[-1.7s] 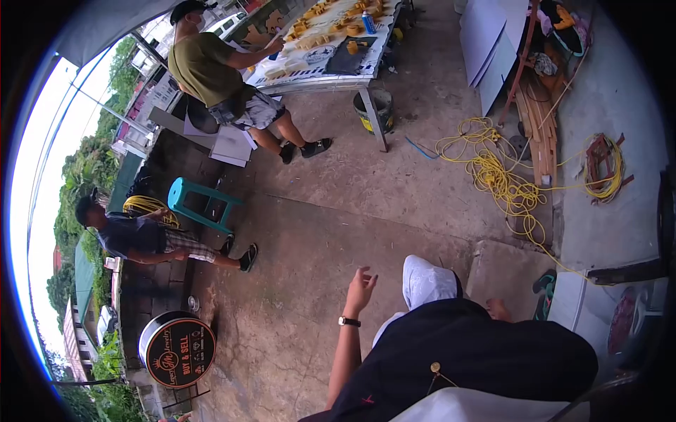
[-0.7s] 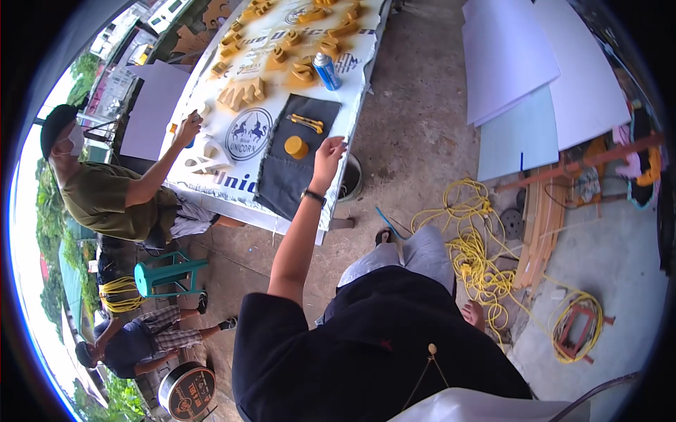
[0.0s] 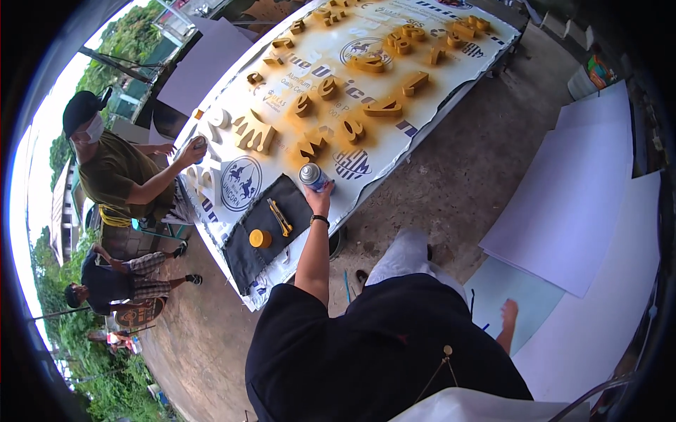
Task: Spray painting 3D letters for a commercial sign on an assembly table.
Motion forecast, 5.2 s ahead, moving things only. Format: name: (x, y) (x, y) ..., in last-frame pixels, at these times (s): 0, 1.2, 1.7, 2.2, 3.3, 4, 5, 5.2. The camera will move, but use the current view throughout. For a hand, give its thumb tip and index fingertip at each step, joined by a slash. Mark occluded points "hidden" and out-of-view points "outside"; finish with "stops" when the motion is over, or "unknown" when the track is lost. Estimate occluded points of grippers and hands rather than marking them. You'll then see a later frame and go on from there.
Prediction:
blue spray paint can: (315, 179) (513, 19) (527, 17) (518, 28) (529, 37) (525, 34) (488, 31) (460, 26)
left hand: (332, 183)/(308, 176) (508, 47)/(502, 55) (534, 45)/(514, 44) (517, 44)/(542, 47) (489, 76)/(491, 74) (480, 84)/(483, 82) (458, 125)/(459, 123) (418, 163)/(418, 163)
right hand: (508, 298)/(505, 298) (511, 16)/(501, 2) (524, 16)/(506, 2) (511, 13)/(492, 13) (528, 22)/(517, 22) (531, 24)/(527, 26) (488, 14)/(482, 20) (460, 13)/(450, 21)

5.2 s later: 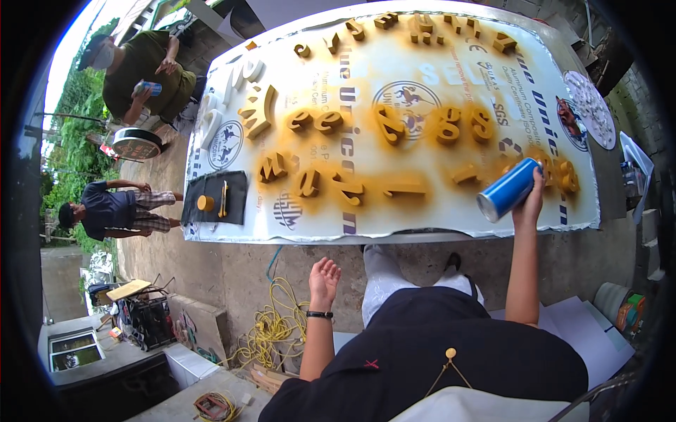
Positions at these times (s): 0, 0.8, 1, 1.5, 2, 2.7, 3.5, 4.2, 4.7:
blue spray paint can: (510, 189) (336, 111) (357, 101) (389, 85) (416, 95) (325, 111) (366, 132) (345, 129) (322, 121)
left hand: (322, 261)/(329, 258) (260, 247)/(268, 239) (260, 252)/(270, 247) (259, 249)/(272, 249) (258, 250)/(270, 252) (261, 255)/(271, 255) (258, 249)/(267, 251) (254, 247)/(263, 250) (255, 251)/(269, 251)
right hand: (537, 172)/(517, 165) (348, 75)/(353, 71) (373, 68)/(357, 72) (392, 69)/(378, 75) (428, 69)/(412, 72) (340, 72)/(330, 78) (371, 93)/(373, 92) (354, 94)/(344, 97) (331, 93)/(347, 81)

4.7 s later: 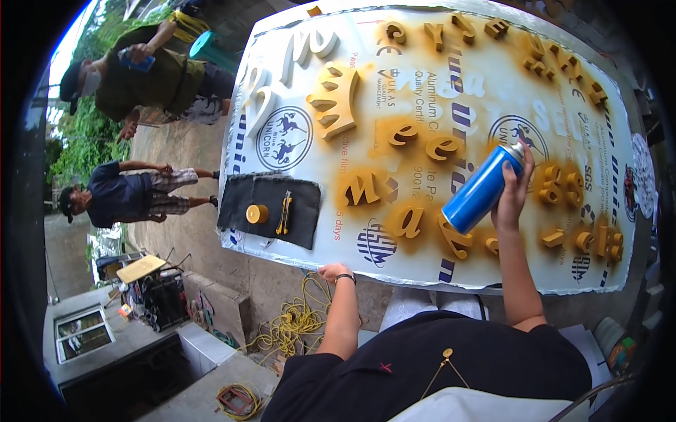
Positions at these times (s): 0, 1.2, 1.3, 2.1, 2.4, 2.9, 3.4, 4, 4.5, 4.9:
blue spray paint can: (484, 188) (447, 54) (446, 55) (458, 66) (460, 71) (466, 71) (464, 71) (451, 73) (545, 158) (601, 262)
left hand: (316, 271)/(331, 269) (314, 276)/(325, 278) (313, 278)/(326, 279) (313, 277)/(327, 281) (314, 276)/(327, 280) (313, 275)/(327, 280) (313, 275)/(327, 277) (313, 278)/(325, 282) (312, 272)/(326, 272) (299, 284)/(314, 277)
right hand: (512, 162)/(522, 144) (425, 55)/(411, 54) (425, 56)/(414, 54) (438, 68)/(423, 61) (442, 74)/(424, 63) (446, 73)/(431, 59) (444, 73)/(429, 63) (429, 71)/(414, 63) (571, 141)/(570, 127) (617, 259)/(613, 242)

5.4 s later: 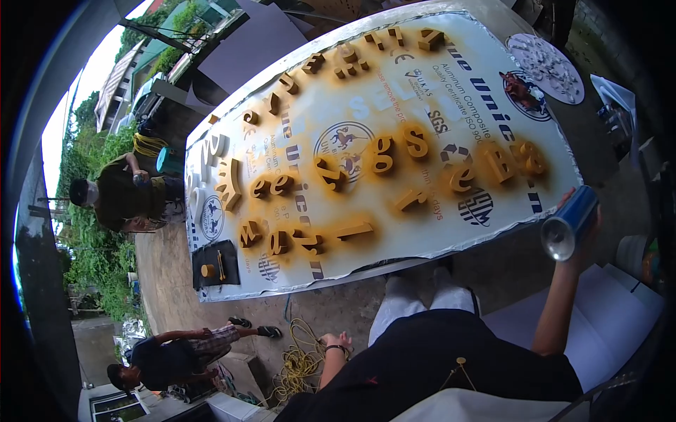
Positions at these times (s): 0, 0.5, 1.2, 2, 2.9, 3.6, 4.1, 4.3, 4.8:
blue spray paint can: (569, 222) (573, 243) (572, 202) (581, 140) (579, 150) (572, 196) (567, 205) (561, 197) (552, 204)
left hand: (319, 336)/(336, 336) (318, 303)/(328, 310) (335, 299)/(344, 307) (388, 286)/(396, 296) (379, 174)/(357, 176) (315, 130)/(276, 129) (428, 235)/(435, 231) (429, 275)/(438, 275) (412, 314)/(414, 314)
right hand: (596, 203)/(575, 187) (614, 223)/(609, 193) (605, 174)/(594, 154) (588, 112)/(572, 103) (592, 123)/(582, 109) (590, 165)/(576, 152) (585, 170)/(565, 167) (577, 160)/(554, 166) (570, 162)/(546, 168)

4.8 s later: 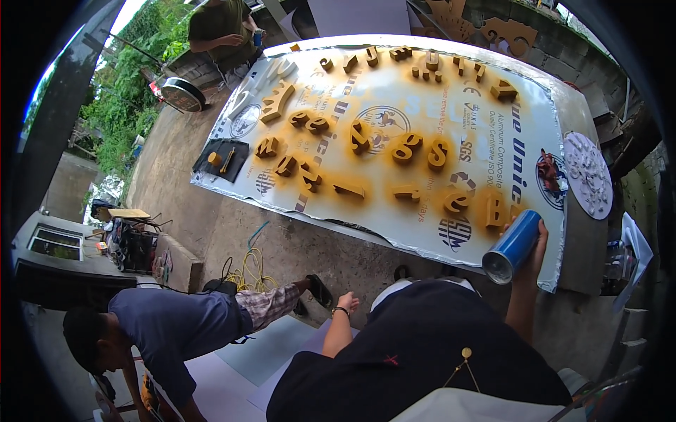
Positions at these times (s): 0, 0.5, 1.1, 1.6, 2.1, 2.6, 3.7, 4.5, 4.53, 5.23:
blue spray paint can: (512, 246) (541, 266) (492, 281) (491, 271) (474, 268) (489, 282) (499, 273) (504, 238) (506, 231) (511, 143)
left hand: (353, 292)/(354, 295) (358, 277)/(360, 278) (354, 277)/(356, 279) (344, 286)/(345, 290) (351, 281)/(350, 282) (345, 285)/(344, 289) (343, 284)/(342, 286) (350, 266)/(355, 276) (352, 263)/(357, 274) (359, 254)/(362, 265)
right hand: (545, 220)/(522, 215) (561, 253)/(542, 243) (520, 264)/(502, 258) (519, 258)/(525, 244) (496, 255)/(516, 239) (525, 267)/(526, 252) (533, 264)/(536, 261) (527, 226)/(540, 225) (527, 220)/(540, 218) (507, 141)/(523, 132)

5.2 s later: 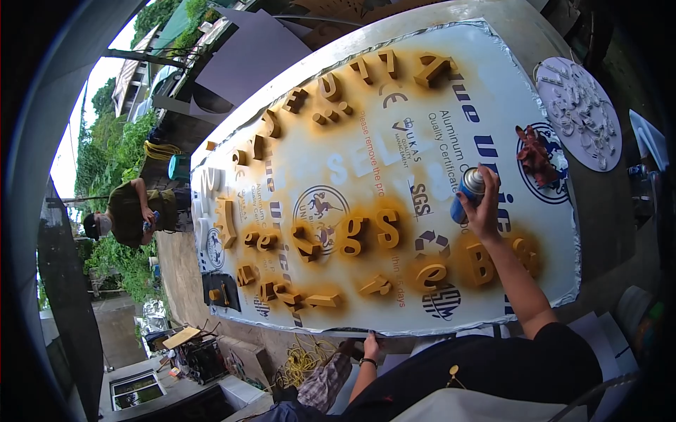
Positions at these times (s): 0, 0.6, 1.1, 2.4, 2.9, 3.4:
blue spray paint can: (468, 195) (515, 251) (559, 301) (495, 374) (539, 329) (483, 191)
left hand: (371, 330)/(379, 334) (371, 325)/(380, 328) (383, 334)/(384, 332) (369, 340)/(377, 339) (335, 333)/(343, 324) (338, 349)/(340, 348)
right hand: (462, 193)/(482, 166) (543, 229)/(523, 225) (580, 302)/(571, 285) (515, 374)/(543, 356) (562, 305)/(564, 285) (484, 184)/(489, 150)

